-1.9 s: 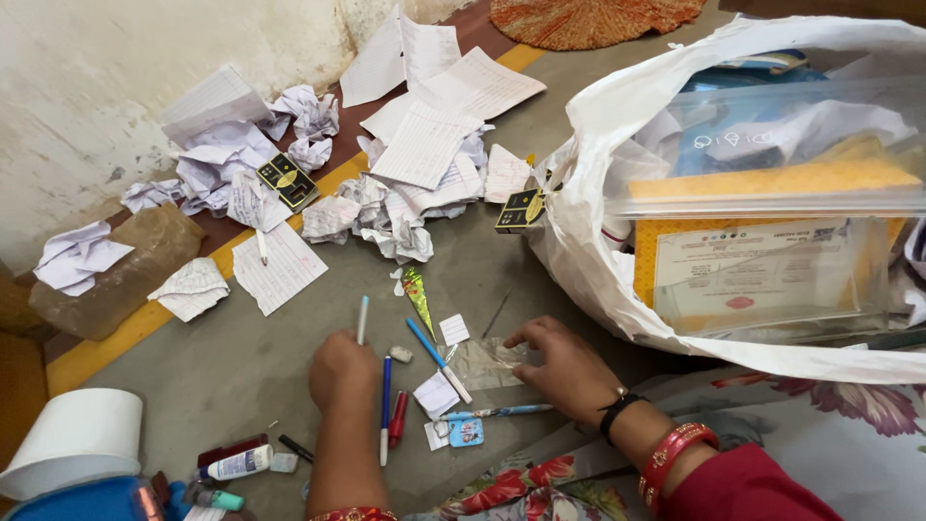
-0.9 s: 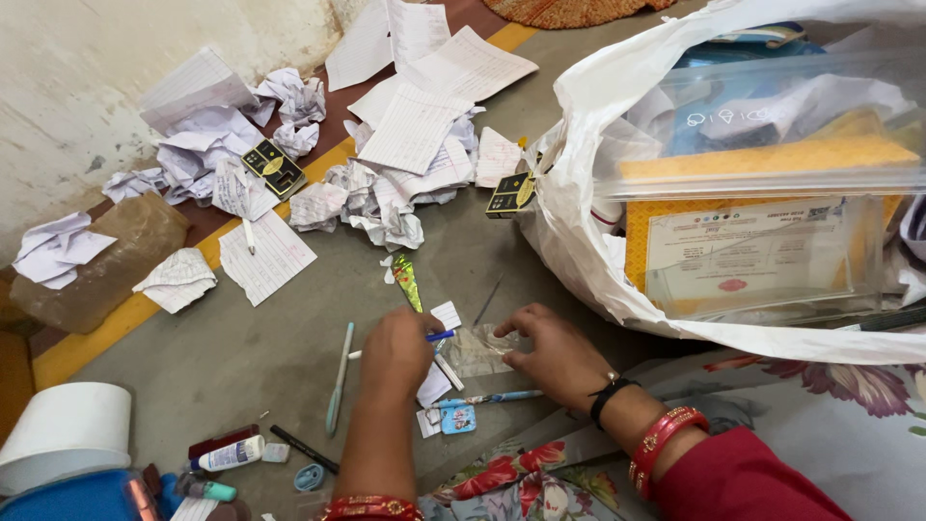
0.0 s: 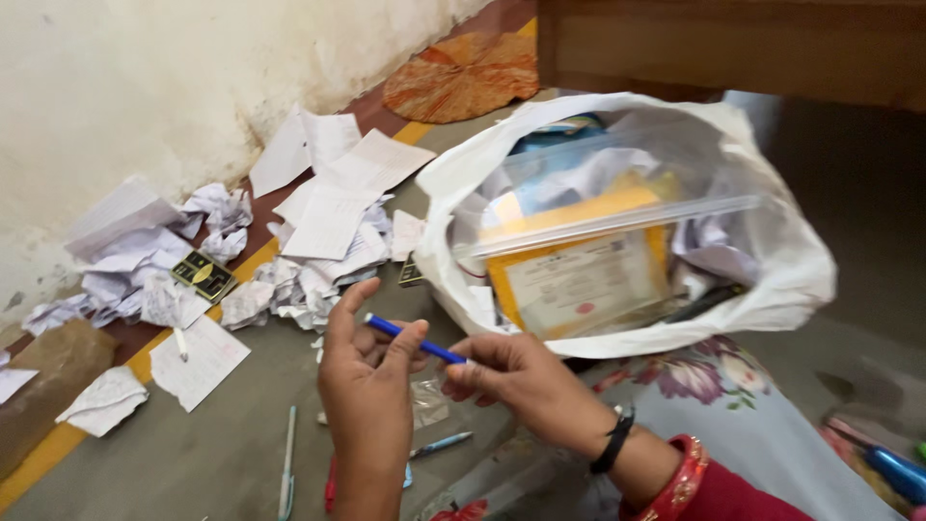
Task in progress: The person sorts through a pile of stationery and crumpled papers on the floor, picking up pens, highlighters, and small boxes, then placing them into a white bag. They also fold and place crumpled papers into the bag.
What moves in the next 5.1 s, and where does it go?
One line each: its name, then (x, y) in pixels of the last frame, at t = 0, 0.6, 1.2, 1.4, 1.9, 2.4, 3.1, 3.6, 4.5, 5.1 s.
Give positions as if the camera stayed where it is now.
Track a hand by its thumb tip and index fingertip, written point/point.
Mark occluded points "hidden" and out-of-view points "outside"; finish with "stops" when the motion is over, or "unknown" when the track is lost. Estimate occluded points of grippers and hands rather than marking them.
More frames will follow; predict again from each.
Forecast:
dark blue marker with white cap: (427, 346) (724, 323) outside outside outside outside outside stops
light blue marker with white cap: (360, 421) (360, 421) (360, 421) (360, 421) (360, 421) (360, 421) (360, 421) (360, 421) (360, 421) (343, 412)
left hand: (416, 322)/(383, 286) (645, 320)/(638, 305) outside outside outside (872, 342)/(867, 333) (353, 406)/(360, 387) (276, 425)/(280, 412) (357, 413)/(366, 399) (374, 416)/(378, 408)
right hand: (454, 372)/(444, 375) (835, 336)/(797, 316) outside outside outside outside (528, 457)/(502, 366) (290, 504)/(292, 419) (387, 410)/(385, 385) (395, 411)/(395, 383)

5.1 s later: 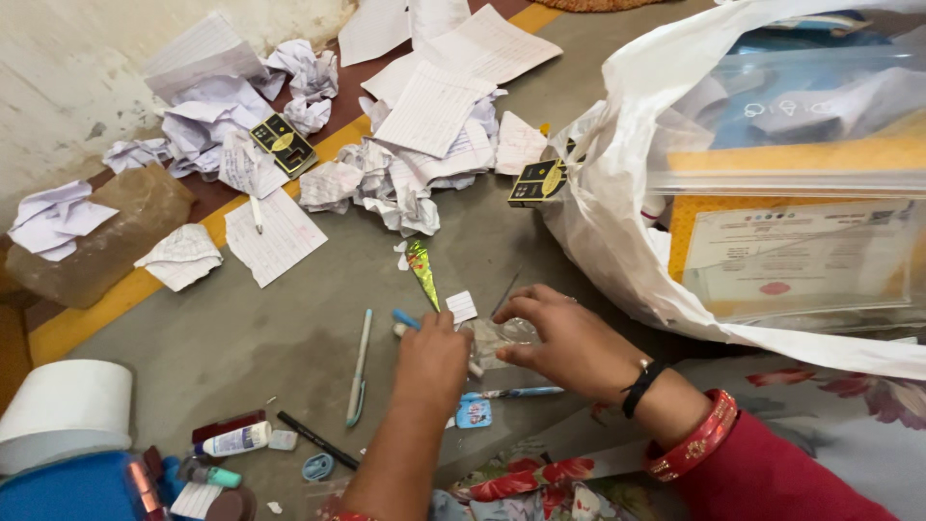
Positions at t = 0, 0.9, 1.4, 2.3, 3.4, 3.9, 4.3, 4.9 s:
light blue marker with white cap: (431, 337) (506, 352) (757, 370) outside outside hidden hidden hidden
left hand: (459, 347)/(463, 339) (439, 301)/(404, 261) (580, 341)/(564, 335) outside outside outside (552, 317)/(551, 293) (480, 343)/(481, 326)
right hand: (504, 356)/(504, 323) (582, 406)/(567, 384) outside/(859, 395) outside outside outside (690, 404)/(651, 310) (495, 322)/(491, 301)

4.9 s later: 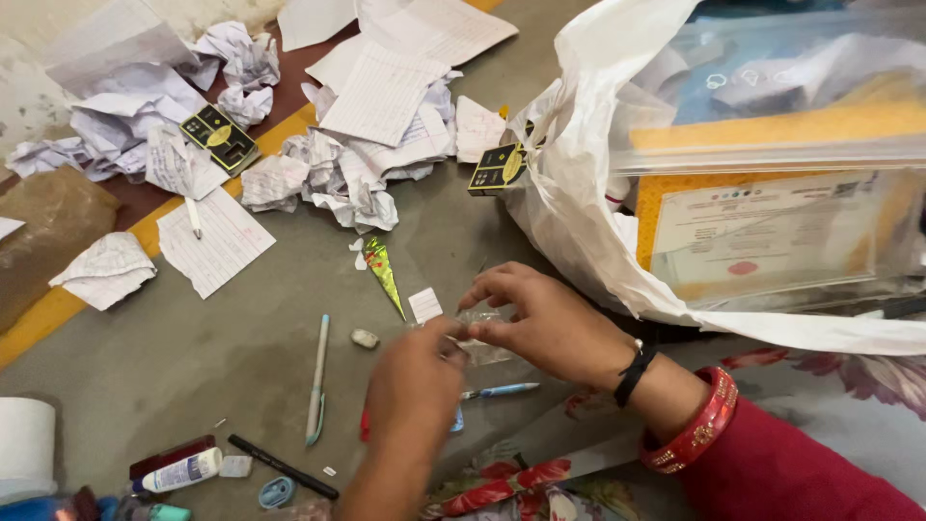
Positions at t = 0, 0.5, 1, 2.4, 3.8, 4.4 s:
grey pen with teal cap: (318, 379) (318, 379) (318, 379) (327, 335) (555, 324) outside
blue patterned pen with charm: (489, 391) (490, 389) (495, 380) (452, 285) (527, 295) (881, 435)
left hand: (460, 355)/(459, 335) (461, 389)/(465, 382) (451, 345)/(447, 339) (318, 357)/(320, 340) (553, 345)/(502, 278) outside/(836, 374)
right hand: (474, 333)/(468, 310) (488, 336)/(483, 314) (490, 353)/(482, 295) (481, 331)/(470, 325) (566, 323)/(525, 330) outside/(903, 462)

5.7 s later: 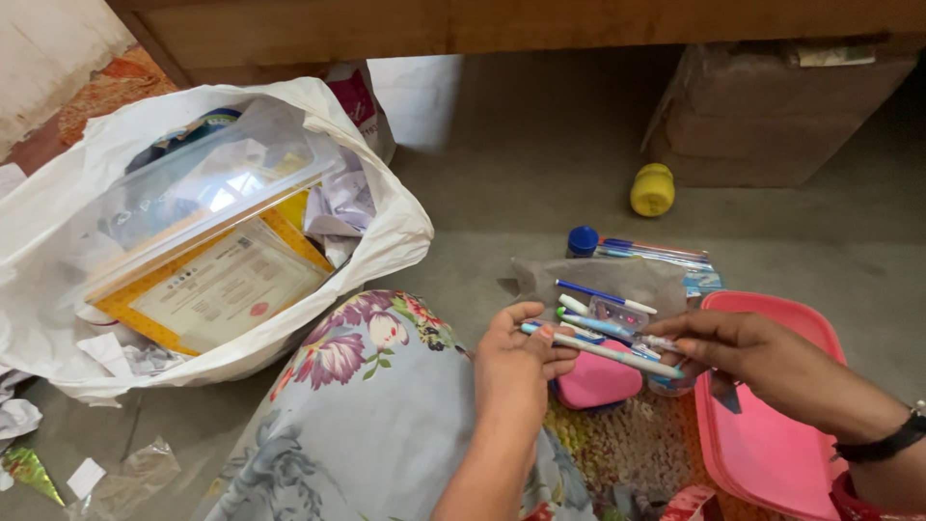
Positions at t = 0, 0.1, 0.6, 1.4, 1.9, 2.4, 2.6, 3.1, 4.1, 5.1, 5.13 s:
blue patterned pen with charm: (608, 339) (615, 340) (625, 309) (592, 314) (592, 314) (592, 314) (592, 314) hidden hidden hidden hidden
clear plastic wrapper: (130, 479) (130, 479) (130, 479) (130, 479) (130, 479) (130, 479) (130, 479) (130, 479) (128, 508) (111, 512) (107, 516)
left hand: (547, 323)/(543, 305) (549, 326)/(546, 313) (568, 324)/(570, 308) (547, 357)/(553, 309) (454, 334)/(477, 279) (16, 371)/(89, 274) outside outside outside outside outside
right hand: (678, 346)/(654, 335) (689, 332)/(670, 331) (666, 320)/(655, 289) (623, 336)/(605, 300) (566, 338)/(550, 277) (261, 427)/(245, 340) (109, 480)/(113, 394) outside (155, 520)/(123, 490) (127, 515)/(142, 502) (126, 519)/(142, 507)

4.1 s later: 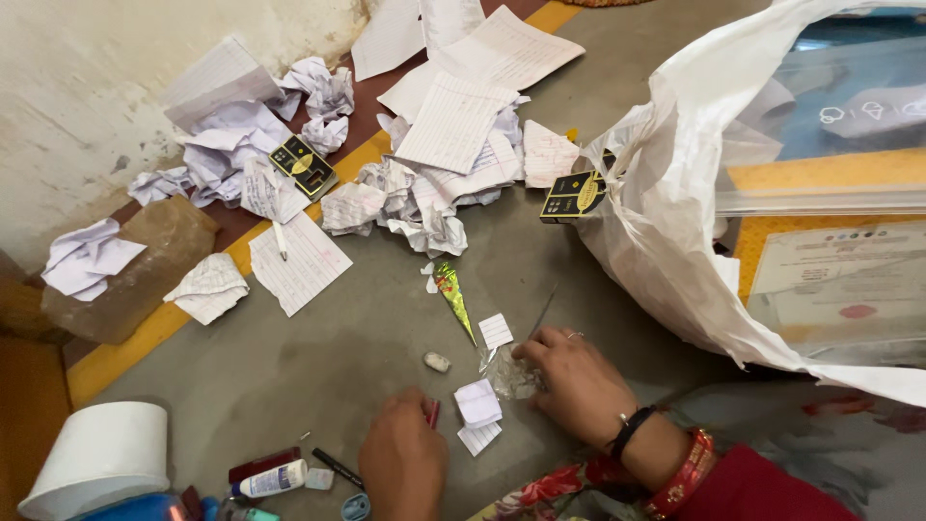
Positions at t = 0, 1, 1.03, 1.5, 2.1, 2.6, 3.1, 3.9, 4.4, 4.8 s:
clear plastic wrapper: (514, 375) (501, 369) (496, 371) (498, 393) (586, 397) outside outside outside outside outside
folded white paper scraps: (477, 407) (477, 410) (477, 411) (485, 383) (630, 388) outside hidden hidden hidden hidden
left hand: (420, 421)/(423, 410) (478, 429)/(459, 412) (480, 431)/(460, 412) (486, 398)/(476, 388) (565, 363)/(516, 298) outside outside outside (613, 320)/(622, 302) (483, 351)/(476, 328)
right hand: (535, 404)/(514, 354) (514, 383)/(523, 377) (512, 385)/(521, 381) (494, 391)/(491, 380) (595, 359)/(583, 366) outside outside outside (677, 300)/(650, 272) (577, 356)/(556, 307)

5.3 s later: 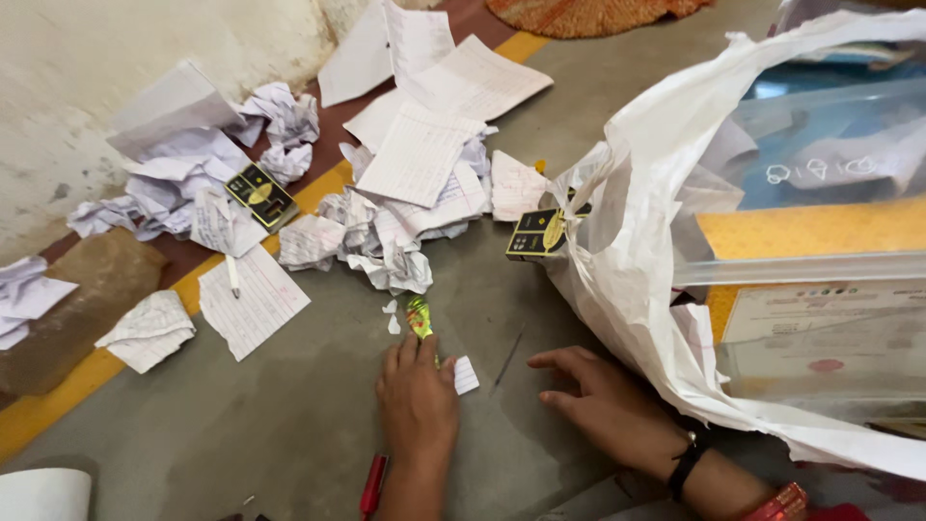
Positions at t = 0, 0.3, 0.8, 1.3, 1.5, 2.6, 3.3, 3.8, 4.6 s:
green foil cone: (420, 321) (455, 338) (471, 347) (452, 259) (553, 292) (697, 309) (627, 310) (703, 362) (703, 362)
small square of white paper: (463, 375) (473, 379) (459, 375) (459, 326) (576, 404) hidden hidden hidden hidden
left hand: (452, 362)/(430, 337) (472, 373)/(452, 362) (454, 372)/(448, 359) (450, 322)/(441, 296) (545, 363)/(552, 349) (665, 332)/(604, 275) (692, 355)/(663, 281) (505, 371)/(495, 339) (493, 371)/(479, 369)
right hand: (546, 399)/(531, 361) (544, 404)/(529, 374) (542, 403)/(532, 381) (527, 382)/(515, 366) (577, 353)/(533, 354) (779, 346)/(765, 345) (657, 368)/(659, 374) (598, 371)/(569, 335) (535, 405)/(525, 347)

